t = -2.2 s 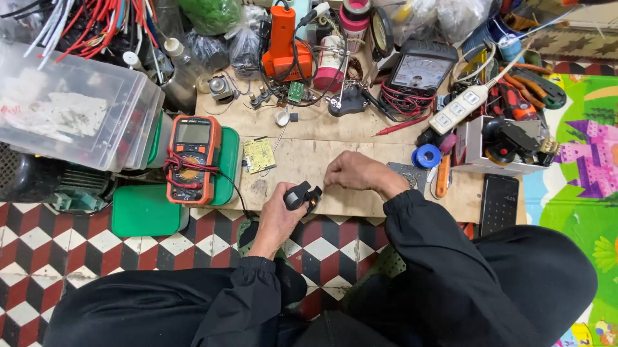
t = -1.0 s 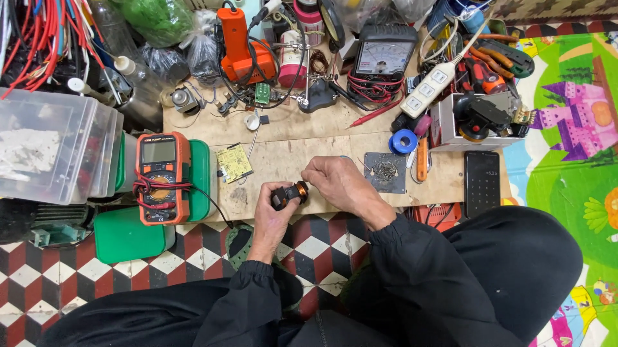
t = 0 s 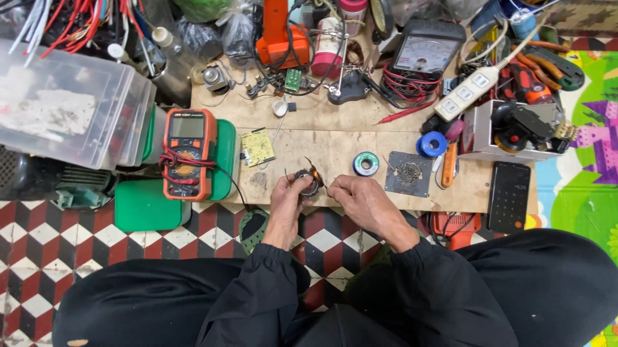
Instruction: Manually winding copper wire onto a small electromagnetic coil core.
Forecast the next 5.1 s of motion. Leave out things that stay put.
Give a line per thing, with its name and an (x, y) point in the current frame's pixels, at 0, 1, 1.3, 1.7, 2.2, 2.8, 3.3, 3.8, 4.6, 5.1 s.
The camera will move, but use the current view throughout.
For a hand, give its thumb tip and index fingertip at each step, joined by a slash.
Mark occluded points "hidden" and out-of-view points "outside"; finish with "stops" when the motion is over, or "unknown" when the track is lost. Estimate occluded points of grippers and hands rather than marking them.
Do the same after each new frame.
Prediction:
black coil core with copper winding: (307, 181) (305, 183) (304, 183) (306, 183) (320, 195) (327, 207) (325, 203) (319, 195) (315, 184) (323, 185)
left hand: (311, 176)/(304, 177) (295, 171)/(300, 178) (290, 169)/(301, 179) (292, 168)/(302, 177) (319, 178)/(322, 187) (332, 200)/(323, 201) (332, 202)/(327, 196) (323, 191)/(322, 182) (324, 189)/(310, 179) (332, 194)/(323, 187)
right hand: (333, 193)/(336, 203) (331, 190)/(332, 202) (332, 191)/(328, 201) (333, 187)/(328, 191) (337, 179)/(335, 186) (338, 176)/(344, 186) (339, 179)/(346, 188) (339, 187)/(345, 197) (342, 186)/(345, 198) (346, 184)/(346, 196)

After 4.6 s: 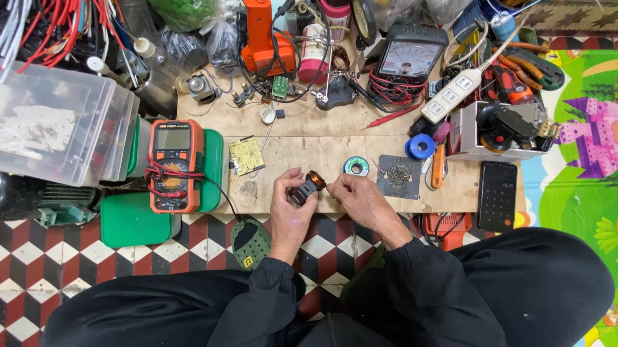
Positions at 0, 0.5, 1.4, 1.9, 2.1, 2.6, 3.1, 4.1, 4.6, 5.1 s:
black coil core with copper winding: (305, 189) (313, 190) (302, 187) (304, 188) (304, 188) (308, 189) (323, 208) (314, 199) (301, 188) (298, 188)
left hand: (315, 194)/(300, 185) (322, 198)/(313, 192) (306, 180)/(296, 184) (297, 179)/(294, 183) (293, 178)/(295, 184) (295, 174)/(306, 182) (326, 196)/(327, 198) (332, 210)/(322, 189) (316, 189)/(301, 175) (308, 181)/(296, 174)

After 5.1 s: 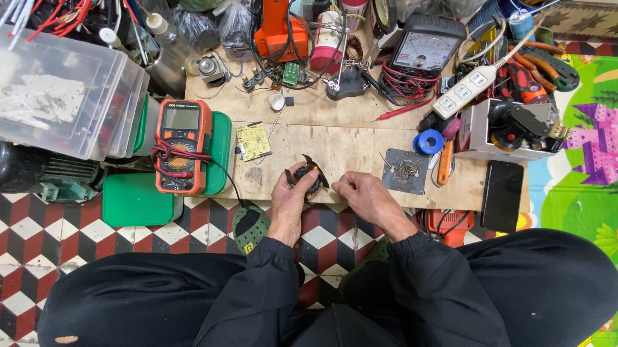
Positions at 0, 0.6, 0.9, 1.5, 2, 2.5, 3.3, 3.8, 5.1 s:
black coil core with copper winding: (307, 177) (307, 177) (307, 177) (323, 201) (329, 213) (333, 211) (331, 208) (326, 197) (307, 152)
small green solder spool: hidden hidden hidden (344, 188) (345, 189) (345, 185) (345, 180) (344, 178) (334, 161)
left hand: (318, 171)/(305, 164) (300, 164)/(298, 169) (295, 162)/(301, 169) (330, 180)/(327, 190) (344, 212)/(341, 204) (346, 223)/(343, 198) (342, 212)/(340, 198) (335, 205)/(330, 191) (319, 161)/(303, 152)
right hand: (336, 187)/(344, 199) (335, 187)/(342, 198) (334, 186)/(340, 196) (338, 179)/(344, 192) (339, 174)/(345, 185) (343, 168)/(344, 169) (345, 164)/(344, 163) (342, 165)/(341, 165) (335, 165)/(331, 169)

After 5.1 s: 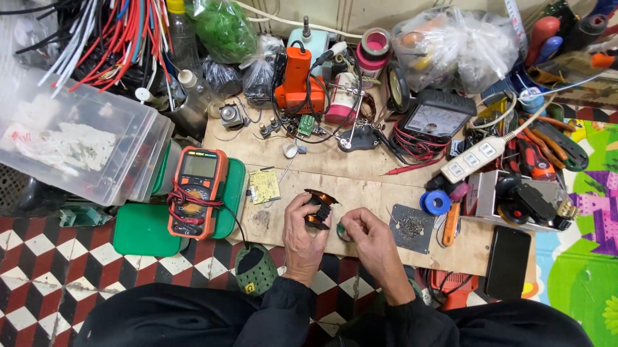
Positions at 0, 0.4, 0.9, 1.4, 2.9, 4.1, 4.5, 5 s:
black coil core with copper winding: (319, 209) (318, 206) (315, 208) (317, 216) (338, 241) (325, 225) (327, 225) (328, 230)
small green solder spool: (346, 229) (341, 211) (360, 232) stops
left hand: (330, 218)/(315, 209) (329, 212)/(312, 203) (313, 196)/(304, 202) (313, 201)/(307, 210) (346, 234)/(336, 230) (322, 209)/(317, 213) (322, 209)/(323, 210) (324, 213)/(334, 223)
right hand: (346, 223)/(341, 226) (345, 219)/(342, 216) (344, 226)/(339, 229) (344, 234)/(338, 234) (362, 201)/(355, 195) (351, 254)/(352, 261) (351, 252)/(352, 258) (356, 243)/(350, 240)

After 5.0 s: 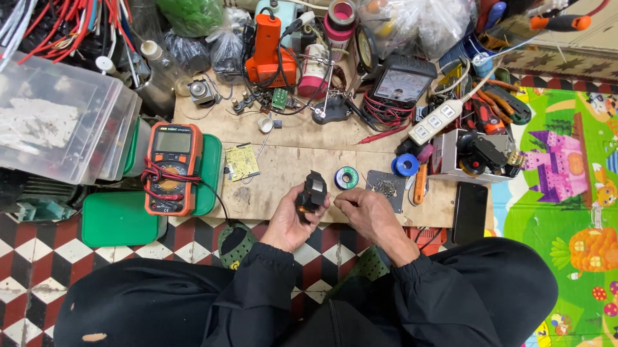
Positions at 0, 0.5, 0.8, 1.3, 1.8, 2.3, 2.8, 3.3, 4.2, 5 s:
black coil core with copper winding: (311, 196) (315, 201) (315, 202) (330, 205) (327, 209) (322, 200) (314, 191) (308, 190) (322, 209) (319, 222)
small green solder spool: (346, 178) (346, 178) (346, 178) (346, 178) (340, 178) (331, 193) stops
left hand: (306, 180)/(316, 189) (315, 197)/(333, 200) (317, 200)/(335, 203) (325, 183)/(332, 192) (333, 192)/(329, 200) (333, 199)/(322, 193) (320, 186)/(311, 182) (313, 182)/(304, 182) (326, 190)/(322, 197) (324, 205)/(327, 204)
right hand: (339, 203)/(332, 201) (344, 193)/(338, 190) (342, 191)/(336, 188) (348, 185)/(339, 182) (345, 179)/(337, 175) (344, 188)/(337, 188) (340, 203)/(340, 211) (332, 211)/(335, 218) (335, 189)/(324, 188) (330, 191)/(324, 189)

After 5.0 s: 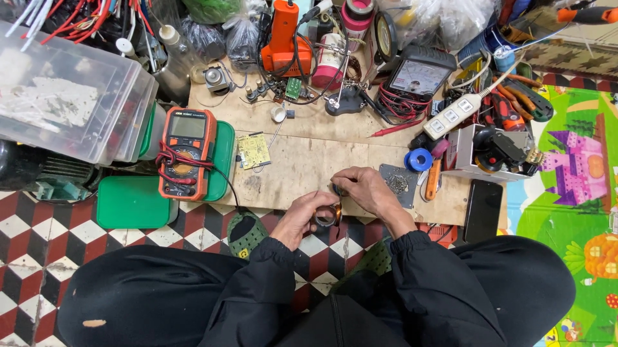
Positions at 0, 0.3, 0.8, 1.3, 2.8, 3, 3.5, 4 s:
black coil core with copper winding: (326, 215) (327, 219) (325, 222) (317, 211) (340, 122) (341, 123) (351, 108) (339, 96)
left hand: (332, 198)/(335, 197) (336, 205)/(337, 205) (332, 205)/(335, 206) (321, 196)/(322, 196) (358, 111)/(352, 114) (358, 109)/(354, 111) (371, 113)/(358, 105) (344, 108)/(332, 90)
right hand: (338, 184)/(332, 182) (337, 180)/(330, 180) (340, 175)/(331, 175) (355, 185)/(363, 155) (387, 116)/(382, 121) (390, 100)/(378, 103) (396, 85)/(389, 88) (398, 94)/(393, 101)

